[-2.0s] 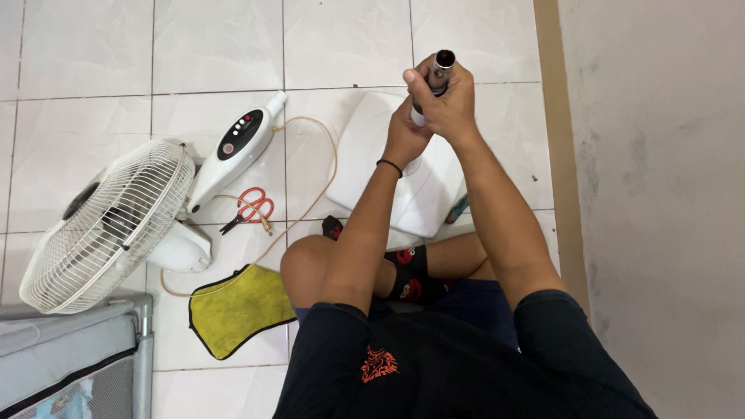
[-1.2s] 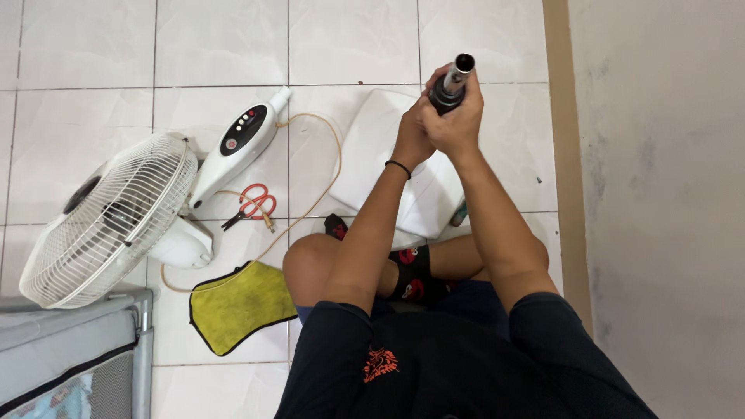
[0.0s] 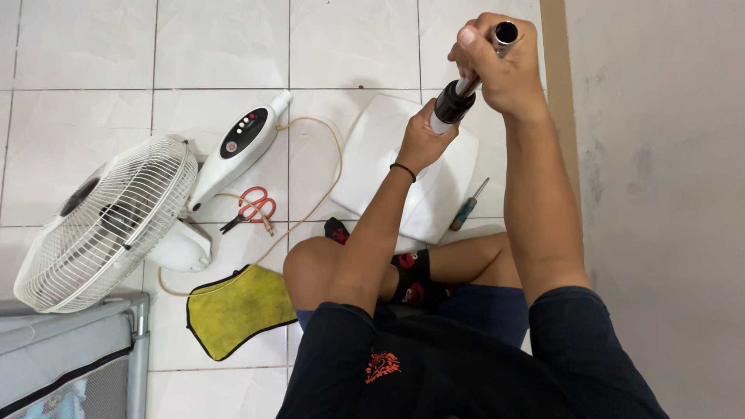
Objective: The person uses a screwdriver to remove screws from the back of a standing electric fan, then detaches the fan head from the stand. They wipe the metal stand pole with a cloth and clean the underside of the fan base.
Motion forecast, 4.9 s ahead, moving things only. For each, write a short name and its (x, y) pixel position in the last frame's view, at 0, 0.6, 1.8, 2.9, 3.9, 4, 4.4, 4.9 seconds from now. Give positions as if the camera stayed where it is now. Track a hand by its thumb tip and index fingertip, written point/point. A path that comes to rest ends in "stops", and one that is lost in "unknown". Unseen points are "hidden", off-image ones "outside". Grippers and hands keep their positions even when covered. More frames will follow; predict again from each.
white fan stand with metal pole and square base: (440, 122) (436, 124) (440, 122) (438, 118) (427, 127) (426, 127) (423, 122) (424, 134)
black plastic locking collar: (453, 104) (453, 104) (453, 104) (474, 62) (530, 124) (525, 149) (498, 194) (496, 201)
left hand: (459, 124)/(454, 108) (455, 122)/(451, 103) (459, 125)/(451, 103) (456, 118)/(450, 107) (451, 125)/(445, 108) (451, 124)/(445, 109) (449, 120)/(438, 110) (305, 186)/(286, 163)
right hand: (463, 31)/(479, 63) (447, 67)/(442, 61) (462, 116)/(499, 76) (464, 86)/(483, 30) (530, 137)/(537, 108) (517, 156)/(535, 136) (495, 203)/(507, 187) (530, 177)/(533, 178)

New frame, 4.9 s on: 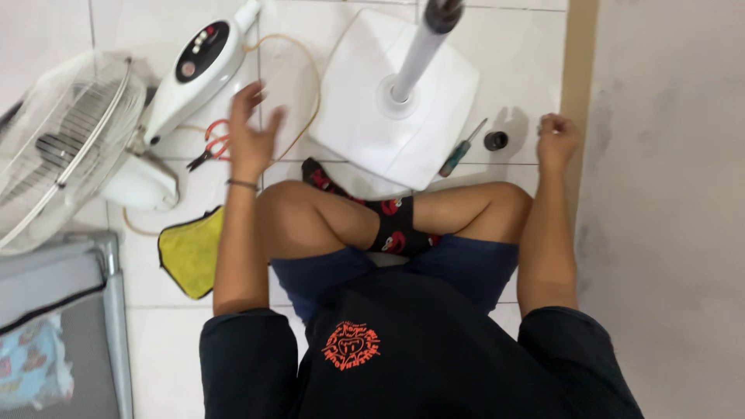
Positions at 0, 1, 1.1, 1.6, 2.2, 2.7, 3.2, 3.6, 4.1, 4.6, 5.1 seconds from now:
white fan stand with metal pole and square base: (416, 61) (416, 61) (416, 61) (416, 61) (416, 61) (453, 34) (451, 34) (437, 33) (446, 21) (464, 46) (450, 38)
yellow and grey cloth: (192, 251) (186, 266) (185, 243) (397, 165) (463, 109) outside outside (503, 48) (467, 26) (429, 32) (444, 13)
left hand: (283, 117)/(259, 89) (218, 240)/(210, 241) (210, 238)/(203, 239) (392, 183)/(368, 170) (431, 86)/(406, 9) (476, 35)/(476, 10) (472, 32)/(467, 20) (470, 30)/(463, 9) (461, 25)/(464, 9) (455, 23)/(463, 11) (455, 34)/(456, 21)
right hand: (544, 113)/(547, 114) (399, 142)/(398, 133) (391, 156)/(387, 147) (422, 151)/(423, 141) (506, 110)/(492, 100) (480, 28)/(472, 3) (465, 42)/(465, 6) (502, 90)/(503, 61) (449, 43)/outside outside (436, 18)/outside

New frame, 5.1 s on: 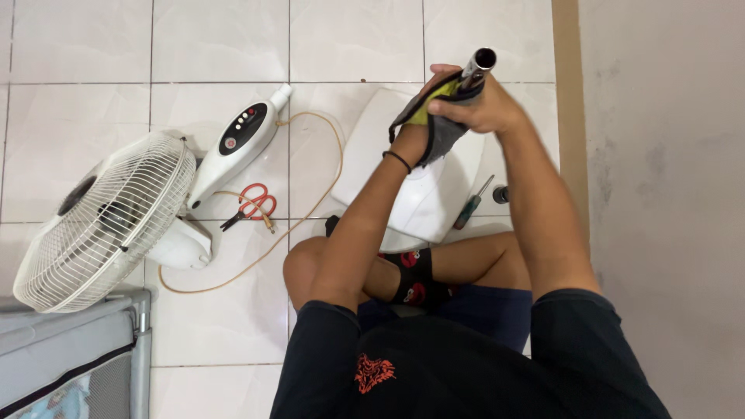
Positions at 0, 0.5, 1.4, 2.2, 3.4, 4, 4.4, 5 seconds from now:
white fan stand with metal pole and square base: (442, 116) (442, 103) (432, 111) (419, 103) (438, 99) (430, 115) (431, 117) (431, 107)
yellow and grey cloth: (440, 116) (467, 98) (513, 115) (418, 108) (425, 106) (440, 91) (434, 88) (452, 96)
left hand: (447, 115)/(447, 104) (448, 104)/(450, 93) (452, 121)/(443, 88) (424, 113)/(424, 104) (434, 101)/(437, 97) (445, 120)/(440, 99) (436, 93)/(441, 92) (444, 115)/(436, 99)
right hand: (431, 106)/(434, 85) (457, 106)/(457, 100) (554, 122)/(540, 93) (411, 113)/(410, 81) (414, 64)/(430, 69) (442, 68)/(453, 49) (446, 49)/(440, 57) (481, 58)/(444, 54)

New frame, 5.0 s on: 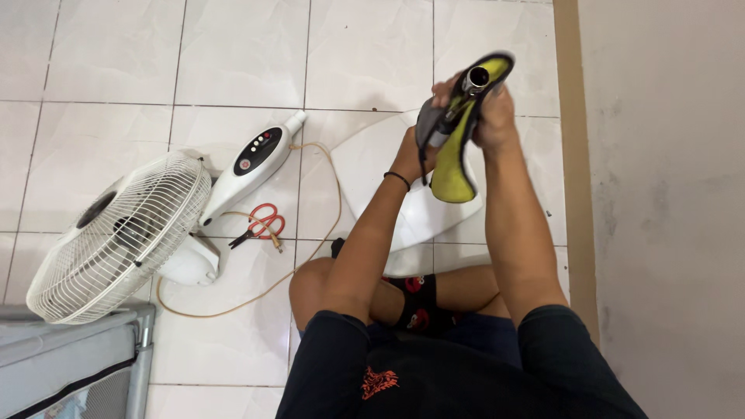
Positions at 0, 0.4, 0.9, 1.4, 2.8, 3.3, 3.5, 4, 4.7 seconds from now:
white fan stand with metal pole and square base: (438, 137) (438, 140) (443, 139) (439, 140) (415, 138) (454, 143) (460, 134) (464, 132) (458, 148)
yellow and grey cloth: (461, 126) (463, 123) (463, 119) (440, 113) (432, 142) (462, 132) (462, 129) (480, 107) (479, 130)
left hand: (450, 145)/(444, 130) (451, 145)/(447, 129) (447, 129)/(453, 123) (446, 129)/(447, 114) (426, 145)/(426, 134) (451, 135)/(453, 122) (469, 131)/(465, 120) (478, 134)/(463, 124) (462, 142)/(460, 132)
right hand: (488, 93)/(454, 89) (489, 97)/(465, 95) (480, 78)/(485, 70) (460, 84)/(466, 82) (441, 120)/(435, 110) (489, 113)/(471, 92) (493, 101)/(480, 83) (507, 84)/(505, 66) (555, 80)/(499, 98)

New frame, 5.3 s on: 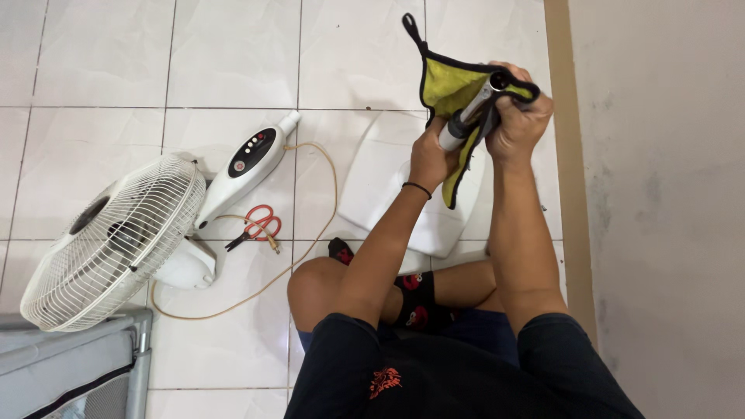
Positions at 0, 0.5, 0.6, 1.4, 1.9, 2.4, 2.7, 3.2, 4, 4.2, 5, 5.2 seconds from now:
white fan stand with metal pole and square base: (449, 139) (447, 138) (446, 138) (446, 135) (428, 137) (431, 163) (433, 150) (435, 144) (434, 148) (436, 147) (426, 149) (426, 149)
yellow and grey cloth: (463, 105) (468, 111) (468, 115) (503, 119) (514, 128) (427, 170) (405, 194) (409, 187) (415, 198) (394, 147) (403, 205) (435, 203)
left hand: (466, 144)/(451, 119) (456, 139)/(445, 124) (453, 136)/(445, 124) (460, 138)/(447, 121) (401, 135)/(400, 106) (520, 67)/(483, 86) (516, 70)/(475, 90) (517, 73)/(479, 89) (506, 69)/(474, 90) (507, 71)/(475, 90) (459, 110)/(433, 60) (394, 126)/(392, 101)
right hand: (498, 102)/(499, 80) (496, 93)/(498, 84) (497, 94)/(502, 85) (563, 102)/(545, 86) (530, 134)/(517, 107) (424, 127)/(436, 104) (410, 153)/(430, 137) (403, 145)/(414, 147) (404, 154)/(414, 147) (417, 132)/(433, 117) (422, 185)/(442, 176) (473, 189)/(461, 179)

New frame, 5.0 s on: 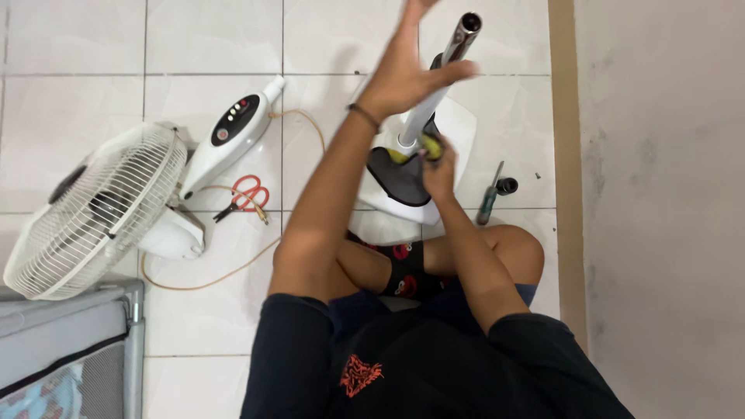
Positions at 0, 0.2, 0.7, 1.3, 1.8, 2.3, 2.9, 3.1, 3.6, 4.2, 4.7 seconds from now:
white fan stand with metal pole and square base: (425, 111) (425, 111) (439, 97) (434, 100) (435, 105) (434, 105) (431, 104) (424, 105) (432, 111) (429, 101) (443, 101)
yellow and grey cloth: (405, 170) (438, 167) (435, 134) (429, 37) (432, 121) (436, 119) (440, 108) (438, 79) (443, 85) (447, 132) (458, 143)
left hand: (461, 59)/(433, 1) (392, 81)/(391, 53) (480, 91)/(472, 40) (470, 73)/(464, 28) (462, 73)/(455, 32) (459, 75)/(453, 67) (451, 80)/(446, 48) (409, 97)/(411, 51) (442, 116)/(437, 97) (419, 121)/(410, 64) (473, 98)/(461, 78)
right hand: (425, 149)/(447, 139) (478, 152)/(467, 142) (436, 126)/(448, 106) (424, 85)/(451, 68) (421, 116)/(429, 103) (430, 110)/(426, 92) (434, 103)/(436, 79) (437, 88)/(450, 61) (429, 84)/(435, 68) (401, 146)/(419, 124) (404, 152)/(414, 137)

